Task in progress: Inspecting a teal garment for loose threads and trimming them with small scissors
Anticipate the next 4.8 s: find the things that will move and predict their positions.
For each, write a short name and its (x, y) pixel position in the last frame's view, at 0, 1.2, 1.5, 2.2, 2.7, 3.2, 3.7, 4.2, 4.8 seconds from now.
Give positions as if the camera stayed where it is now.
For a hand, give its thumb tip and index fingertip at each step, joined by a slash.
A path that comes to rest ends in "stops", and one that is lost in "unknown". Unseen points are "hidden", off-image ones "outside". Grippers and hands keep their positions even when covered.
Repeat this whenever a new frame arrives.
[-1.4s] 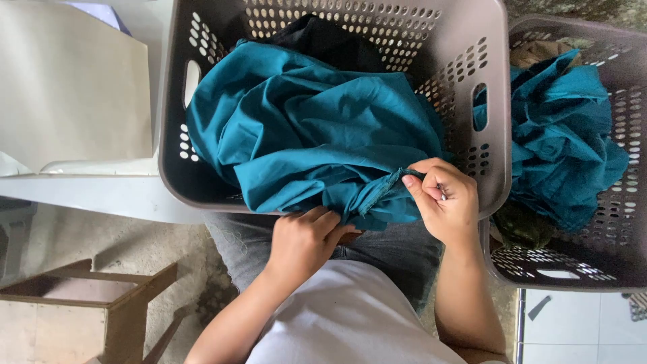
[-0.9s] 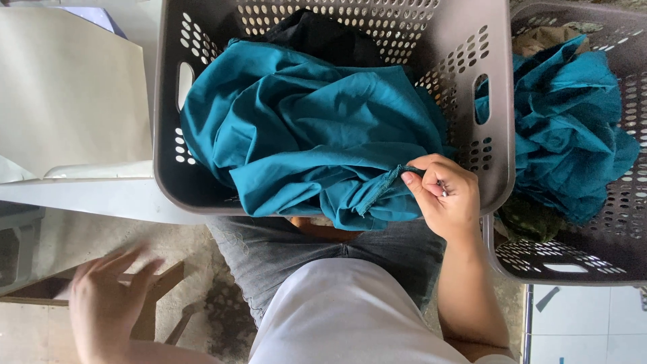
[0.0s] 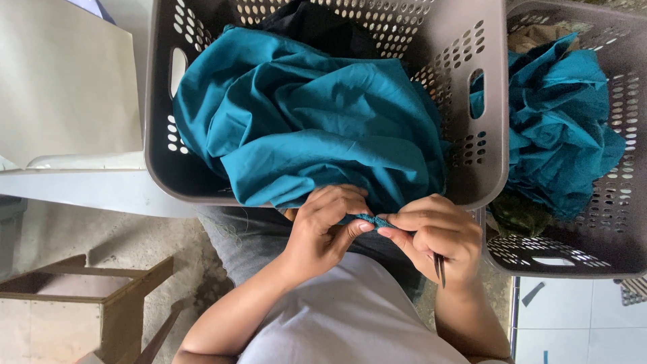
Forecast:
small dark thread snips: (439, 267) (431, 222) (392, 225) stops
left hand: (375, 220)/(372, 211) (353, 215)/(362, 217) (354, 212)/(363, 215) (352, 213)/(361, 218) (352, 213)/(361, 218) (369, 227)/(365, 218) stops
right hand: (383, 228)/(423, 258) (429, 236)/(421, 214) (387, 230)/(385, 215) (384, 222)/(381, 223) (380, 225)/(378, 224) (386, 224)/(382, 220) (390, 225)/(384, 221) (383, 226)/(381, 219) (381, 225)/(380, 220)

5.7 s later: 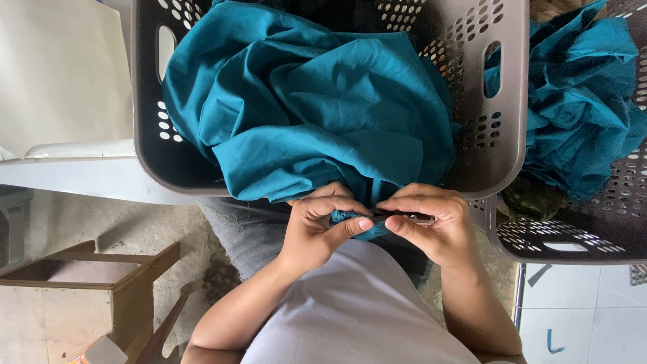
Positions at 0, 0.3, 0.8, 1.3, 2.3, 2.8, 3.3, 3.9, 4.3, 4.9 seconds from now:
small dark thread snips: (397, 215) (394, 217) (390, 219) (391, 219) (383, 217) (382, 218) (380, 218) (379, 214) (389, 220) (379, 229)
left hand: (372, 222)/(370, 214) (372, 223)/(370, 215) (373, 222)/(370, 215) (374, 223)/(371, 215) (374, 220)/(375, 213) (374, 221)/(375, 215) (374, 220)/(374, 213) (377, 221)/(375, 214) (369, 221)/(360, 215) (368, 222)/(360, 227)
right hand: (384, 218)/(384, 209) (384, 217)/(385, 208) (381, 221)/(379, 209) (380, 222)/(379, 207) (374, 217)/(371, 209) (372, 219)/(370, 209) (372, 219)/(373, 207) (379, 214)/(379, 206) (383, 224)/(382, 209) (380, 232)/(380, 223)

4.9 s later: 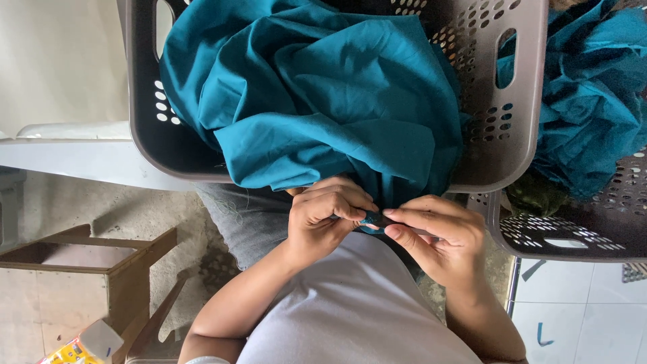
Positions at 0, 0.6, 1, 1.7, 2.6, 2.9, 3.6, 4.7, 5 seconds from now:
small dark thread snips: (386, 221) (387, 222) (394, 220) (390, 217) (387, 221) (385, 220) (410, 221) (389, 204) (390, 203)
left hand: (375, 213)/(367, 219) (378, 214)/(368, 214) (382, 220)/(369, 213) (383, 222)/(374, 208) (381, 224)/(376, 212) (380, 221)/(376, 210) (380, 217)/(378, 199) (371, 199)/(378, 194) (373, 200)/(380, 195)
right hand: (387, 224)/(387, 215) (390, 221)/(388, 215) (395, 217)/(394, 212) (394, 215)/(393, 211) (388, 221)/(390, 220) (384, 220)/(385, 217) (386, 213)/(392, 207) (389, 209)/(388, 190) (393, 207)/(391, 190)

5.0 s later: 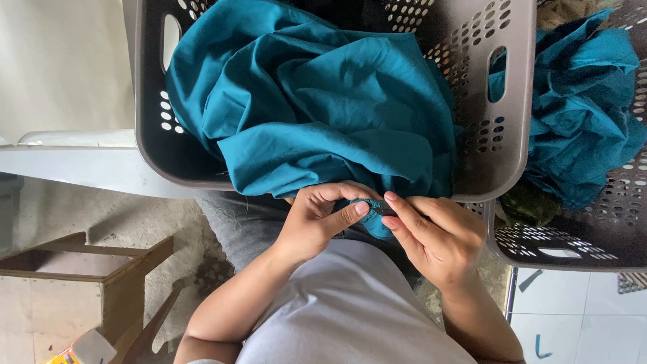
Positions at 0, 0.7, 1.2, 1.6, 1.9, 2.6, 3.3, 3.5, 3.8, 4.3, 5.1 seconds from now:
small dark thread snips: (386, 210) (389, 209) (391, 202) (396, 199) (385, 207) (381, 204) (406, 226) (405, 238) (393, 272) (364, 278) (383, 246)
left hand: (371, 207)/(377, 203) (371, 209)/(377, 205) (376, 217)/(378, 196) (365, 204)/(372, 201) (370, 208)/(375, 204) (371, 205)/(377, 203) (378, 227)/(370, 197) (372, 235)/(359, 197) (347, 209)/(353, 189) (345, 232)/(352, 211) (360, 161)/(376, 152)
right hand: (389, 213)/(387, 197) (395, 211)/(391, 200) (397, 205)/(394, 194) (396, 200)/(396, 185) (391, 208)/(388, 196) (388, 206)/(384, 197) (369, 227)/(382, 212) (380, 229)/(389, 229) (387, 237)/(392, 251) (391, 240)/(384, 256) (388, 199)/(376, 205)

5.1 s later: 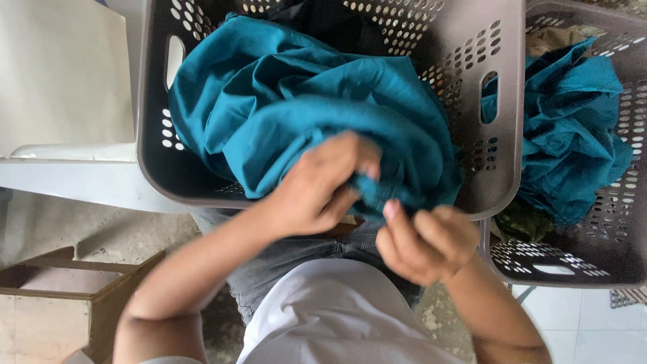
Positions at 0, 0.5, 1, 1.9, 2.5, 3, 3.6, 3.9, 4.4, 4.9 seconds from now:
teal garment: (313, 123) (315, 98) (316, 98) (314, 100) stops
small dark thread snips: (389, 266) (385, 132) (408, 125) (398, 74) (381, 73) (406, 89) (386, 124) (398, 111) (416, 88) (408, 88)
left hand: (365, 181)/(382, 173) (357, 78)/(374, 57) (389, 84)/(399, 71) (362, 68)/(383, 58) (355, 66)/(369, 63) (360, 66)/(379, 53) (377, 80)/(377, 56) (370, 79)/(371, 65) (374, 75)/(380, 68) (372, 75)/(377, 68)
right hand: (394, 219)/(381, 224) (405, 98)/(396, 115) (398, 93)/(408, 120) (385, 87)/(389, 57) (387, 75)/(381, 61) (384, 77)/(387, 64) (397, 87)/(387, 91) (389, 77)/(388, 80) (390, 76)/(388, 71) (383, 79)/(387, 76)

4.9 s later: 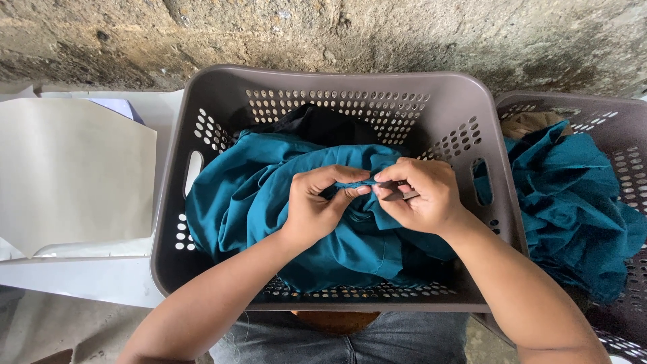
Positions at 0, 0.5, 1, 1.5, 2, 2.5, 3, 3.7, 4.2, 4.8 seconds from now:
small dark thread snips: (398, 190) (375, 187) (375, 189) (376, 189) (372, 186) (400, 176) (406, 178) (403, 184) (400, 188) (385, 179)
left hand: (365, 180)/(368, 175) (360, 172)/(363, 169) (357, 170)/(368, 165) (362, 174)/(367, 182) (361, 176)/(365, 184) (370, 183)/(364, 168) (376, 194)/(373, 170) (371, 195)/(375, 178) (363, 185)/(378, 179) (362, 184)/(373, 180)
right hand: (374, 183)/(378, 180) (376, 187)/(372, 178) (378, 187)/(374, 180) (375, 188)/(377, 188) (369, 187)/(374, 188) (386, 186)/(390, 170) (383, 173)/(385, 179) (377, 185)/(380, 181) (383, 185)/(381, 188) (385, 182)/(378, 162)

